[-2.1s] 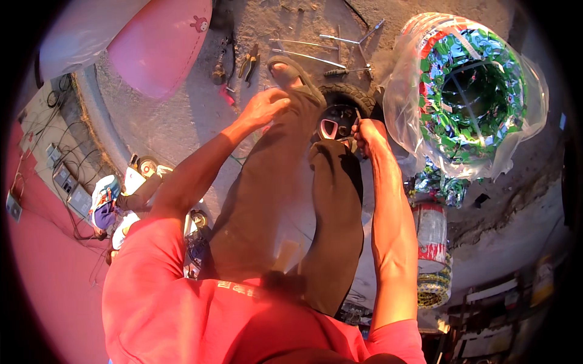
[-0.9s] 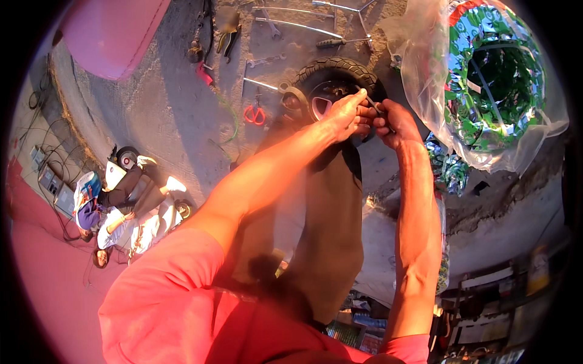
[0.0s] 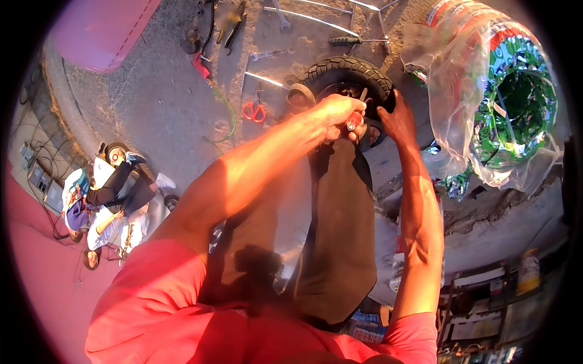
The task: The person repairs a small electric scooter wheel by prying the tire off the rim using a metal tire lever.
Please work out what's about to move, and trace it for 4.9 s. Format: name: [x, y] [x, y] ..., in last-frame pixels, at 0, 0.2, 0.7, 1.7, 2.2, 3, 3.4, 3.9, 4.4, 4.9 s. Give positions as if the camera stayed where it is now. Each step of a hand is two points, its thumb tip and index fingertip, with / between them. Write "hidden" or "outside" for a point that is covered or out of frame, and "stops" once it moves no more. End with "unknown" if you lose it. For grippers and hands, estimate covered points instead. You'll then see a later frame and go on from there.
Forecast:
black scooter wheel with pink-trimmed rim: [346, 91] [344, 93] [334, 97] [353, 100] [355, 100] [356, 99] [355, 100] [352, 102] stops
red-handled screwdriver: [358, 109] [359, 103] [391, 143] [314, 109] [322, 107] [331, 107] [337, 105] [339, 119] [364, 134] [383, 135]
left hand: [365, 102]/[363, 110] [368, 92]/[366, 99] [393, 140]/[399, 147] [307, 113]/[304, 117] [312, 111]/[311, 115] [326, 112]/[321, 113] [332, 109]/[325, 113] [338, 123]/[333, 133] [366, 139]/[366, 149] [389, 138]/[393, 146]
right hand: [380, 107]/[394, 89] [372, 103]/[389, 89] [376, 105]/[396, 88] [376, 109]/[400, 83] [378, 110]/[401, 84] [376, 109]/[402, 84] [376, 109]/[401, 85] [375, 93]/[399, 84] stops

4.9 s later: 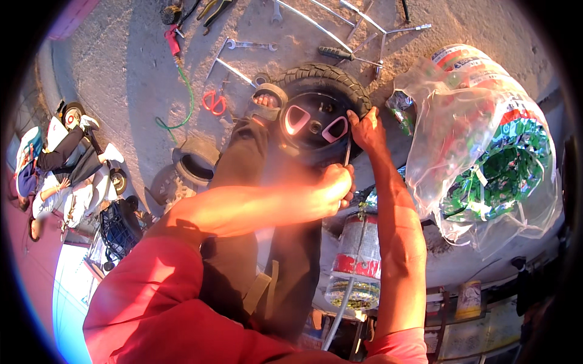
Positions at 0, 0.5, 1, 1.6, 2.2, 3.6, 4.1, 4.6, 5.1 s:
black scooter wheel with pink-trimmed rim: [317, 116] [319, 116] [314, 116] [318, 116] [318, 114] [337, 130] [365, 166] [361, 185] [361, 183]
red-handled screwdriver: [347, 162] [370, 159] [370, 175] [375, 186] [346, 196] [326, 166] stops
left hand: [352, 167]/[355, 176] [387, 166]/[389, 170] [385, 176]/[387, 179] [395, 199]/[395, 204] [350, 214]/[341, 218] [306, 161]/[290, 130] [345, 204]/[360, 179] [350, 162]/[378, 164] [344, 161]/[368, 151]
right hand: [348, 111]/[371, 113] [350, 111]/[373, 113] [340, 95]/[359, 79] [344, 93]/[362, 78] [341, 94]/[362, 77] [376, 123]/[399, 110] [365, 199]/[398, 177] [356, 210]/[383, 182] [356, 209]/[388, 183]

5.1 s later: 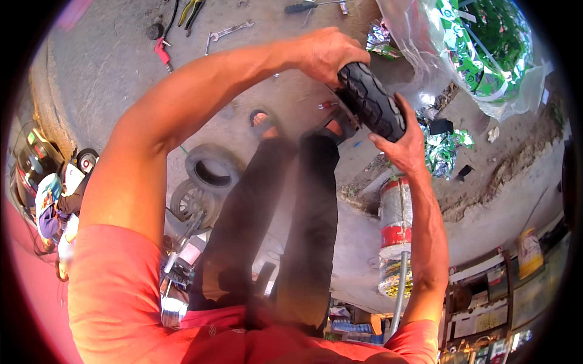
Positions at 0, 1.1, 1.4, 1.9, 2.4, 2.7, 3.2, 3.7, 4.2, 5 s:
black scooter wheel with pink-trimmed rim: [368, 100] [336, 104] [334, 106] [337, 105] [339, 120] [327, 85] [325, 67] [328, 69] [330, 70] [324, 86]
left hand: [341, 84]/[361, 65] [282, 88]/[316, 67] [285, 90]/[316, 73] [271, 92]/[290, 67] [290, 107]/[287, 111] [281, 110]/[280, 109] [310, 111]/[319, 112] [303, 113]/[298, 116] [308, 48]/[286, 18] [296, 92]/[267, 76]
right hand: [377, 138]/[399, 98] [368, 150]/[377, 128] [362, 152]/[373, 133] [397, 154]/[378, 144] [374, 145]/[384, 137] [367, 88]/[384, 77] [388, 46]/[392, 43] [382, 104]/[379, 114] [379, 103]/[381, 107] [413, 113]/[409, 117]

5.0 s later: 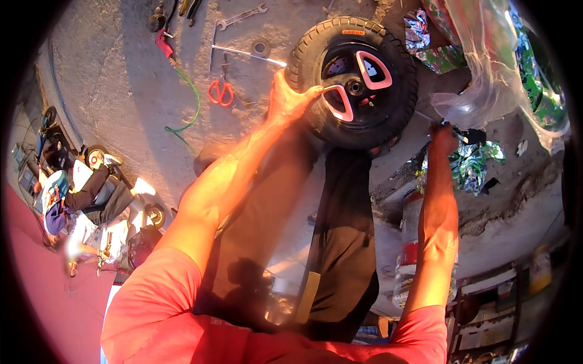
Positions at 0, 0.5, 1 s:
flat metal tire lever: [439, 124] [467, 163] [384, 208]
left hand: [320, 89]/[286, 70] [319, 93]/[287, 74] [329, 66]/[303, 35]
right hand: [447, 121]/[441, 125] [481, 147]/[478, 153] [391, 238]/[385, 230]

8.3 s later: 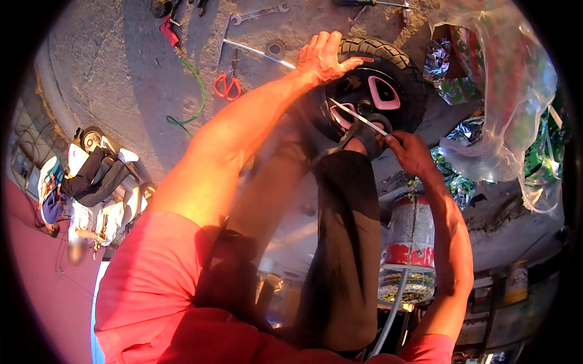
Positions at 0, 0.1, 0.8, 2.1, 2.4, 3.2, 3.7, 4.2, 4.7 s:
flat metal tire lever: [372, 125] [371, 124] [375, 104] [373, 118] [373, 112] [378, 122] [330, 140] [312, 144] [295, 136]
right hand: [388, 139]/[390, 142] [387, 136]/[391, 141] [387, 110]/[399, 112] [367, 115]/[387, 120] [368, 110]/[386, 113] [393, 124]/[388, 136] [334, 152]/[325, 157] [309, 153]/[298, 150] [282, 142]/[274, 141]

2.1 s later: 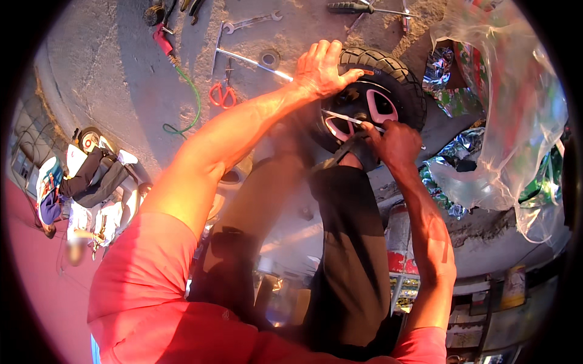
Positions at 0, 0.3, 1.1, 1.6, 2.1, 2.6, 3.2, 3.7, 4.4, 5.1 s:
black scooter wheel with pink-trimmed rim: [364, 106] [364, 101] [369, 104] [364, 106] [364, 106] [364, 107] [366, 106] [361, 110] [363, 102] [371, 116]
flat metal tire lever: [370, 126] [370, 121] [374, 132] [325, 151] [307, 154] [289, 145] [291, 129] [289, 133] [275, 121] [277, 138]
left hand: [357, 72]/[336, 42] [357, 71]/[337, 45] [363, 72]/[344, 46] [353, 68]/[336, 45] [353, 65]/[338, 43] [348, 63]/[336, 40] [333, 81]/[314, 60] [327, 93]/[309, 66] [324, 79]/[313, 53] [363, 94]/[351, 54]
right hand: [363, 124]/[384, 129] [365, 118]/[384, 121] [390, 134]/[384, 146] [328, 164]/[319, 168] [303, 164]/[293, 160] [277, 152]/[268, 149] [265, 135]/[257, 134] [267, 137]/[259, 135] [251, 128]/[243, 129] [247, 148]/[254, 139]

